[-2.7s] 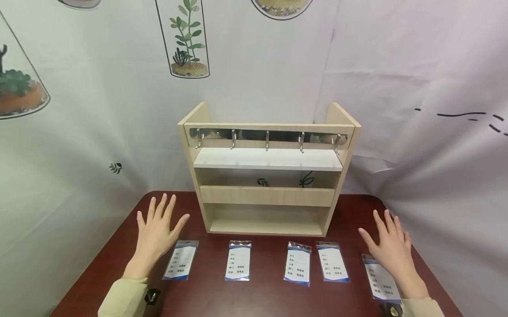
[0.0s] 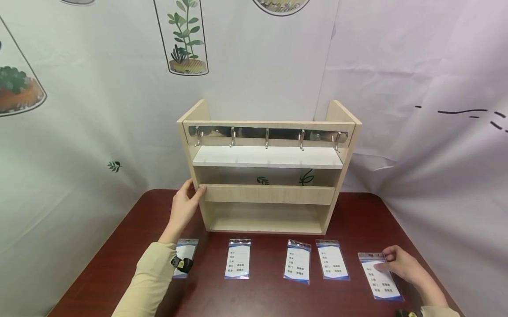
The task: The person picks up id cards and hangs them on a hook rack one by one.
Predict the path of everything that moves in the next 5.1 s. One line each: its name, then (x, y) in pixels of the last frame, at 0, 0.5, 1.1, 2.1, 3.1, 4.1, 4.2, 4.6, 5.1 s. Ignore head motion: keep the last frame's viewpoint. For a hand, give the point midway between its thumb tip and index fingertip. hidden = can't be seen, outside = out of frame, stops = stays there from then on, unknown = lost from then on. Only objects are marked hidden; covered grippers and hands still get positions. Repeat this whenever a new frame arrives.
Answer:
white and blue ID card in clear sleeve: (379, 276) (385, 269) (379, 244) (370, 195) (346, 175) (340, 176) (338, 176) (335, 173) (332, 172)
right hand: (381, 264) (384, 252) (380, 226) (372, 174) (353, 150) (349, 152) stops

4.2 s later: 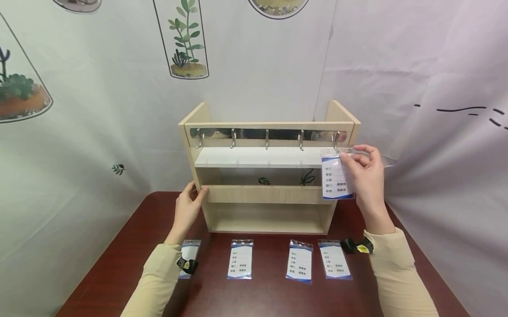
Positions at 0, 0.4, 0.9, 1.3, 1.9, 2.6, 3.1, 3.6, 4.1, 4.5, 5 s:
right hand: (348, 151) (347, 152) (346, 153) (349, 158) (358, 176) (354, 202) (348, 220) (339, 236) (336, 244) (334, 250) (335, 253)

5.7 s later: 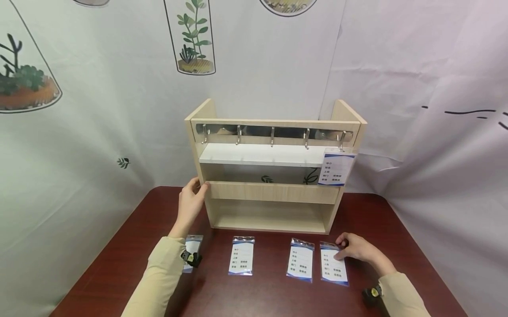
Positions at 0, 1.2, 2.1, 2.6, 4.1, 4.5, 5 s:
white and blue ID card in clear sleeve: (334, 264) (334, 250) (329, 233) (320, 212) (305, 171) stops
right hand: (336, 255) (338, 242) (332, 220) (325, 196) (311, 146) stops

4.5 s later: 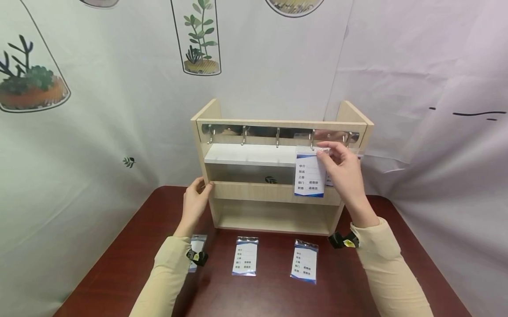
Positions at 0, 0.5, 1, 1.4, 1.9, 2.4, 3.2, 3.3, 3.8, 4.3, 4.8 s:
right hand: (316, 147) (316, 148) (315, 147) (319, 152) (326, 166) (328, 186) (323, 213) (323, 217) (325, 229) (322, 239) (318, 246)

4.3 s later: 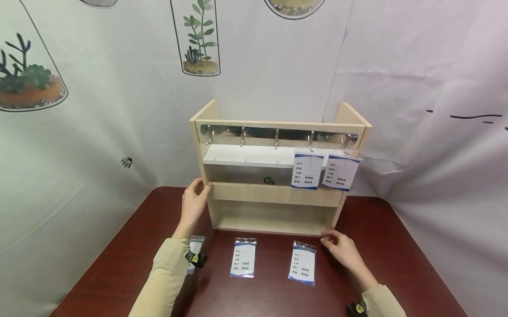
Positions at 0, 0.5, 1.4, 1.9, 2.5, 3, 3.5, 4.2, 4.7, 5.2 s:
white and blue ID card in clear sleeve: (302, 263) (302, 263) (302, 263) (302, 264) (300, 258) (298, 248) (289, 222) (279, 192) (276, 177) (276, 173)
right hand: (321, 241) (316, 247) (313, 257) (313, 257) (311, 247) (304, 231) (297, 205) (291, 173) (287, 157) (288, 151)

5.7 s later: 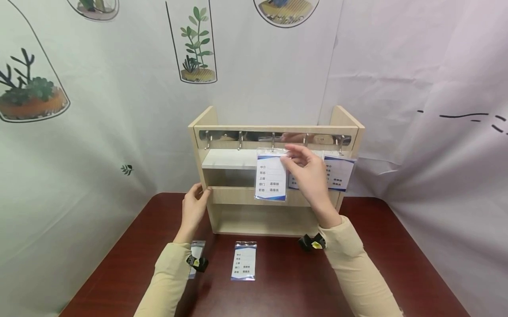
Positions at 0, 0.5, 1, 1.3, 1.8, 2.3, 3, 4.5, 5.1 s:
right hand: (280, 153) (280, 153) (280, 153) (280, 154) (280, 155) (279, 157) (284, 173) (252, 233) (247, 247)

